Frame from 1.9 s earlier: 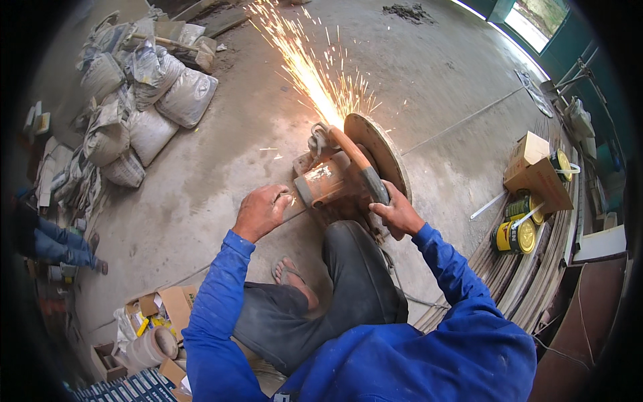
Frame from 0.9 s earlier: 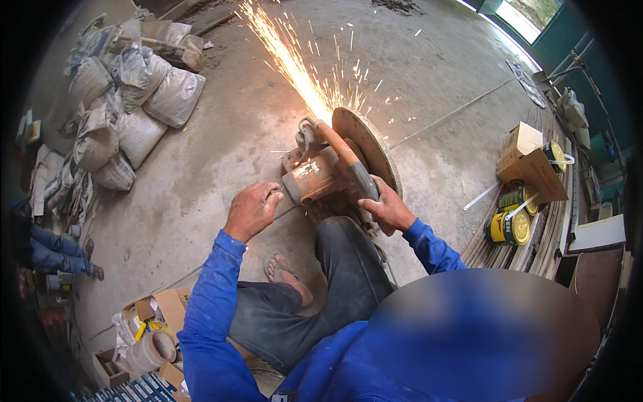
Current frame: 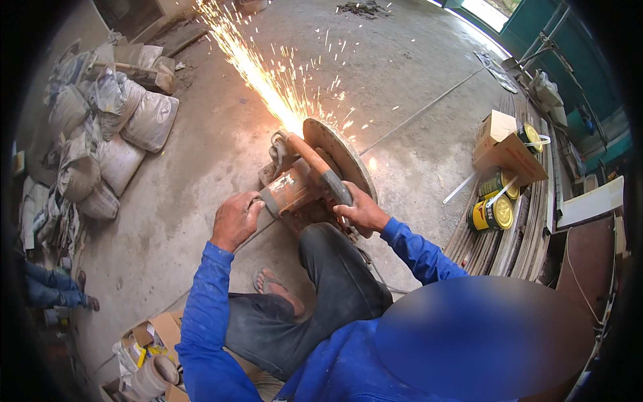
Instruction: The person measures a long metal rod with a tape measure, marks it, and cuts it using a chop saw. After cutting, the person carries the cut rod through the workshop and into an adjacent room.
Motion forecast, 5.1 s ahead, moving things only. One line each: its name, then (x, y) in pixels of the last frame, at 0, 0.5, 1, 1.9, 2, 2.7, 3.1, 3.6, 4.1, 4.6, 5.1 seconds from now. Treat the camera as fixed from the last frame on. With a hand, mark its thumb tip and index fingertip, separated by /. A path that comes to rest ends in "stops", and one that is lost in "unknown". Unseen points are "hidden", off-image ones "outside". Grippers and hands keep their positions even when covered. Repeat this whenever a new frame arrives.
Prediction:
orange chop saw: (315, 177) (314, 176) (314, 180) (300, 133) (296, 126) (283, 115) stops
long thin metal rod: (424, 108) (424, 108) (424, 108) (424, 108) (424, 108) (424, 108) (424, 108) (424, 108) (425, 106) (416, 112) (460, 49)
left hand: (260, 206)/(257, 199) (258, 206)/(255, 198) (258, 204)/(254, 196) (247, 191)/(242, 182) (244, 188)/(239, 178) (243, 198)/(238, 188) (249, 191)/(246, 179) (248, 220)/(247, 221) (187, 262)/(196, 260) (230, 285)/(225, 270) (246, 277)/(248, 277)
right hand: (336, 209)/(338, 185) (337, 209)/(341, 183) (339, 213)/(343, 187) (281, 99)/(284, 95) (271, 83)/(279, 83) (250, 49)/(257, 48) (297, 46)/(307, 43) (382, 184)/(378, 187) (356, 158)/(353, 157) (381, 163)/(378, 165) (389, 207)/(386, 212)

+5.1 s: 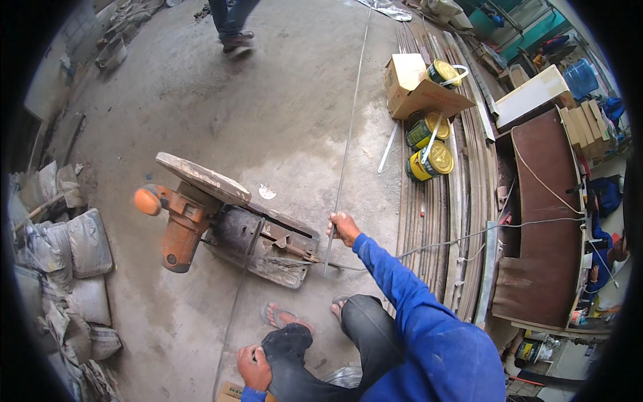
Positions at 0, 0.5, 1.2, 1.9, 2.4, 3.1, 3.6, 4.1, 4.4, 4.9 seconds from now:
long thin metal rod: (353, 111) (560, 58) hidden outside hidden hidden hidden hidden hidden hidden
left hand: (259, 351)/(260, 349) (307, 342)/(302, 332) outside unknown
right hand: (331, 215)/(330, 220) (348, 312)/(349, 319) (348, 384)/(344, 381) (363, 179)/(357, 185) (353, 220)/(338, 211) outside unknown

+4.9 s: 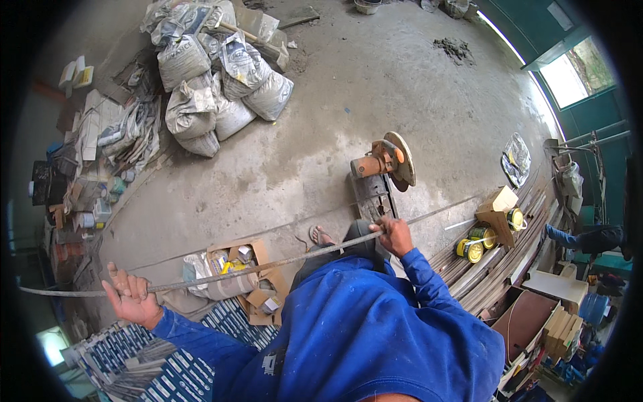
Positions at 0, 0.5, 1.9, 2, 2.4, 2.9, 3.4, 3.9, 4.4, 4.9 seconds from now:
long thin metal rod: (281, 263) (240, 210) (109, 219) (107, 225) (110, 236) (104, 249) (92, 250) (85, 254) (83, 262) (74, 281)
left hand: (104, 282)/(111, 261) (137, 235)/(142, 226) (187, 255)/(194, 257) (192, 258)/(200, 259) (201, 237)/(205, 229) (157, 286)/(163, 286) (134, 282)/(138, 281) (115, 292)/(116, 290) (96, 301)/(99, 301) (99, 304)/(100, 301)
right hand: (373, 228)/(379, 226) (362, 160)/(366, 153) (142, 178)/(146, 176) (139, 179)/(144, 176) (132, 198)/(137, 194) (118, 206)/(123, 199) (98, 220)/(103, 214) (90, 231)/(93, 224) (87, 240)/(90, 236) (77, 262)/(79, 260)

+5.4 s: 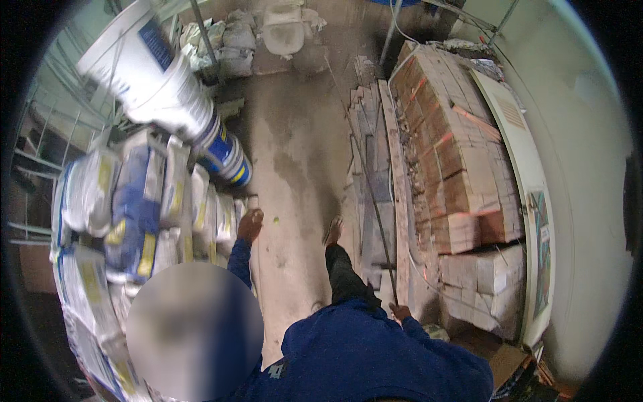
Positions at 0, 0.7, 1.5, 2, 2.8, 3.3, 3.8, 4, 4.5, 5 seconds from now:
long thin metal rod: (368, 186) (353, 69) (332, 9) outside outside outside outside outside outside outside
left hand: (260, 219)/(259, 216) (265, 184)/(266, 191) (259, 37)/(258, 39) (257, 32)/(256, 34) outside outside outside outside outside outside
right hand: (390, 304)/(390, 310) (372, 140)/(376, 149) (340, 35)/(348, 43) (333, 5)/(337, 9) outside outside outside outside outside outside

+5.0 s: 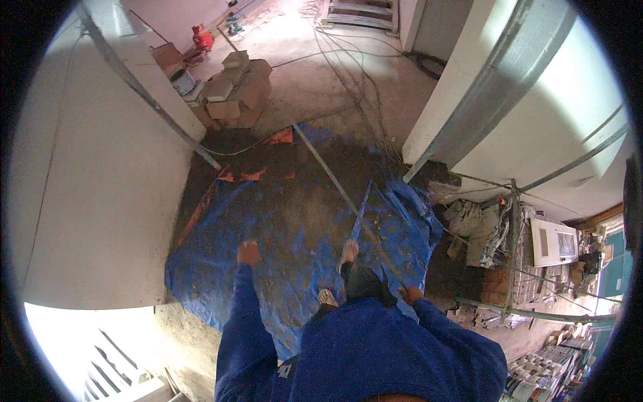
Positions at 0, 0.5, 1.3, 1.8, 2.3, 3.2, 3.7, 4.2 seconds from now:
long thin metal rod: (332, 176) (357, 110) (349, 60) (346, 43) (330, 34) outside outside outside
left hand: (257, 244)/(256, 244) (290, 224)/(288, 227) (273, 74)/(272, 74) (274, 94)/(275, 98) (264, 45)/(263, 48) (256, 15)/(255, 17) (261, 2)/(260, 4) (249, 12)/(247, 13)
right hand: (398, 289)/(406, 295) (387, 193)/(393, 205) (365, 115)/(371, 124) (356, 79)/(363, 84) (333, 56)/(338, 62) (300, 13)/(303, 17) (296, 7)/(297, 9) outside/(292, 1)

